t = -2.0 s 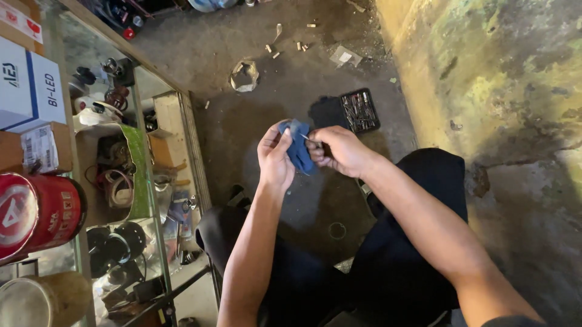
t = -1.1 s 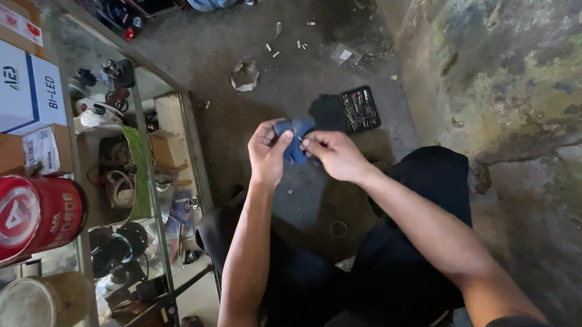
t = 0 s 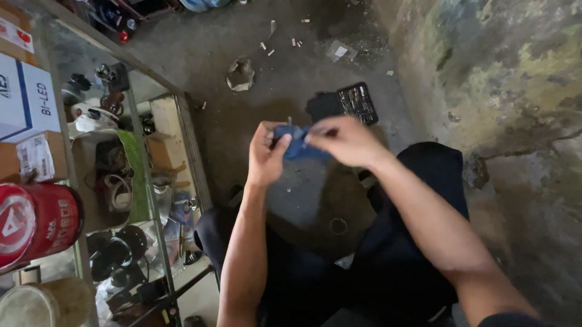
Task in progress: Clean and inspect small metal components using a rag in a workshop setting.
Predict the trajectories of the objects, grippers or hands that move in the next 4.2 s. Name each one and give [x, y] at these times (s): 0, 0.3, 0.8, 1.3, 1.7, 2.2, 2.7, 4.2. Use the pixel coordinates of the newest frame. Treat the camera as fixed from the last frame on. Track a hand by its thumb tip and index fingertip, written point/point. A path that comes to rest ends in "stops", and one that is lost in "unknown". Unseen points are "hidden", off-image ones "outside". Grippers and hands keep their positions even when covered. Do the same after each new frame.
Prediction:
blue rag: [300, 144] [299, 150] [296, 145] [301, 151] [297, 143] [305, 151] [313, 159] [301, 145]
thin silver metal pin: [292, 124] [301, 121] [314, 115] [299, 126] [318, 105] [302, 122] [301, 128] hidden
left hand: [288, 136]/[286, 126] [303, 144]/[297, 133] [291, 139]/[287, 130] [293, 137]/[289, 133] [290, 138]/[286, 128] [290, 136]/[294, 125] [301, 143]/[304, 133] [285, 131]/[294, 122]
right hand: [308, 138]/[305, 136] [309, 134]/[310, 132] [325, 105]/[319, 103] [303, 128]/[300, 125] [329, 97]/[324, 96] [305, 127]/[303, 124] [305, 135]/[301, 129] [308, 124]/[311, 114]

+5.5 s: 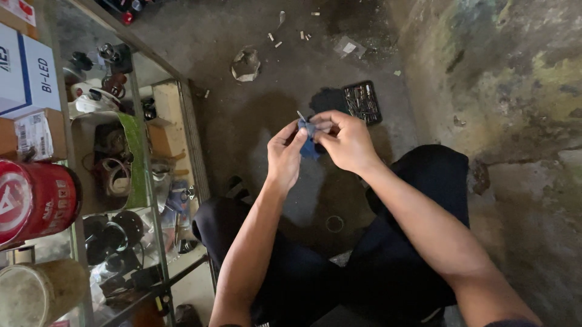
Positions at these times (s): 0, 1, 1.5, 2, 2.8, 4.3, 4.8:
blue rag: [309, 142] [303, 148] [296, 132] [224, 94] [230, 85] [225, 77] [233, 87]
thin silver metal pin: [302, 117] [299, 132] [298, 139] hidden hidden hidden hidden
small dark metal component: hidden hidden hidden hidden hidden [292, 76] [238, 52]
left hand: [305, 129]/[309, 119] [294, 126]/[299, 123] [281, 127]/[283, 123] [194, 99]/[207, 85] [208, 96]/[217, 85] [185, 88]/[211, 66] [221, 84]/[226, 59]
right hand: [314, 133]/[312, 122] [311, 140]/[313, 134] [303, 142]/[309, 138] [353, 120]/[355, 115] [372, 143]/[374, 139] [285, 80]/[287, 74] [229, 64]/[219, 45]

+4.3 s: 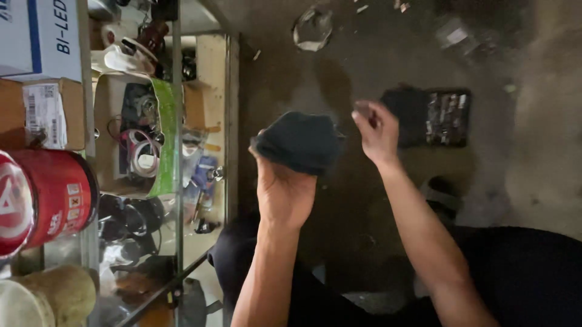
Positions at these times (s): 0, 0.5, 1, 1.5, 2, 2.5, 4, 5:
blue rag: [298, 142] [309, 179] [328, 189] [345, 197] [346, 185] [365, 200] [357, 188] [367, 181]
small dark metal component: [365, 113] [335, 184] [382, 224] [407, 197] [354, 249] [381, 226] [375, 214] [385, 216]
left hand: [251, 149]/[285, 121] [296, 175]/[309, 145] [297, 166]/[320, 164] [309, 157]/[335, 171] [321, 154]/[347, 168] [345, 179]/[369, 178] [351, 181]/[360, 172] [357, 188]/[369, 171]
right hand: [355, 117]/[359, 107] [318, 189]/[316, 172] [370, 237]/[366, 209] [385, 204]/[384, 183] [346, 255]/[351, 243] [372, 226]/[381, 214] [372, 222]/[374, 212] [382, 219]/[388, 207]

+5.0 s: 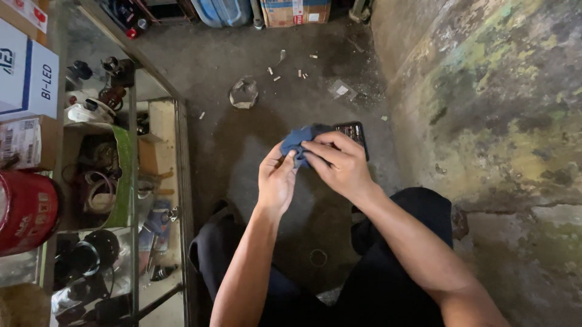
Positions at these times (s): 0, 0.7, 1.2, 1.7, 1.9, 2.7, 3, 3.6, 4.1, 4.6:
blue rag: [297, 145] [289, 138] [302, 159] [300, 161] [300, 159] [300, 162] [300, 165] [300, 174] [303, 177] [302, 164]
small dark metal component: [307, 151] [323, 149] [317, 152] [309, 152] [316, 152] [315, 159] [312, 155] [310, 159] [315, 163] [316, 157]
left hand: [292, 152]/[297, 139] [273, 142]/[287, 139] [293, 153]/[302, 140] [295, 151]/[295, 145] [287, 147]/[299, 140] [294, 152]/[298, 142] [295, 154]/[297, 146] [290, 156]/[296, 153] [299, 163]/[300, 155] [288, 151]/[302, 145]
right hand: [307, 155]/[307, 143] [313, 148]/[317, 138] [311, 152]/[311, 142] [309, 160]/[306, 144] [311, 154]/[312, 144] [311, 159]/[307, 149] [311, 160]/[306, 149] [308, 163]/[305, 152] [308, 169]/[309, 156] [306, 162]/[311, 149]

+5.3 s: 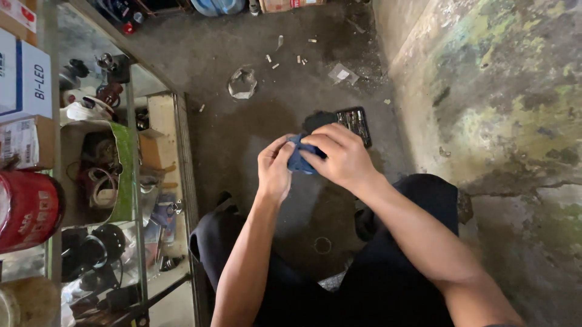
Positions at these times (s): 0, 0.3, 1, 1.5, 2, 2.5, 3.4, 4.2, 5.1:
small dark metal component: [314, 150] [312, 151] [320, 139] [319, 140] [314, 145] [319, 141] [306, 146] [313, 142] [303, 145]
left hand: [290, 143]/[297, 137] [291, 148]/[285, 152] [286, 144]/[291, 132] [292, 144]/[294, 139] [293, 144]/[293, 141] [283, 140]/[284, 139] [284, 140]/[293, 134] [285, 142]/[287, 134] [283, 141]/[286, 136]
right hand: [304, 153]/[306, 141] [308, 157]/[305, 144] [308, 141]/[308, 132] [308, 142]/[306, 136] [309, 149]/[305, 137] [312, 141]/[310, 133] [303, 156]/[303, 145] [300, 143]/[304, 134] [303, 153]/[297, 143]

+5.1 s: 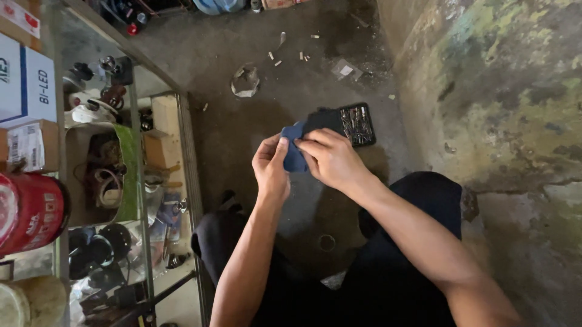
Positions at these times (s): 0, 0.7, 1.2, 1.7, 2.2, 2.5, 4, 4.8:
left hand: [283, 140]/[286, 135] [288, 143]/[289, 137] [286, 143]/[289, 138] [293, 141]/[294, 136] [294, 141]/[293, 137] [291, 140]/[291, 136] stops
right hand: [303, 152]/[296, 142] [303, 149]/[303, 140] [303, 145]/[303, 133] [304, 138]/[301, 128] [303, 138]/[303, 129] [302, 140]/[303, 131] [302, 145]/[302, 134] [302, 152]/[303, 140]

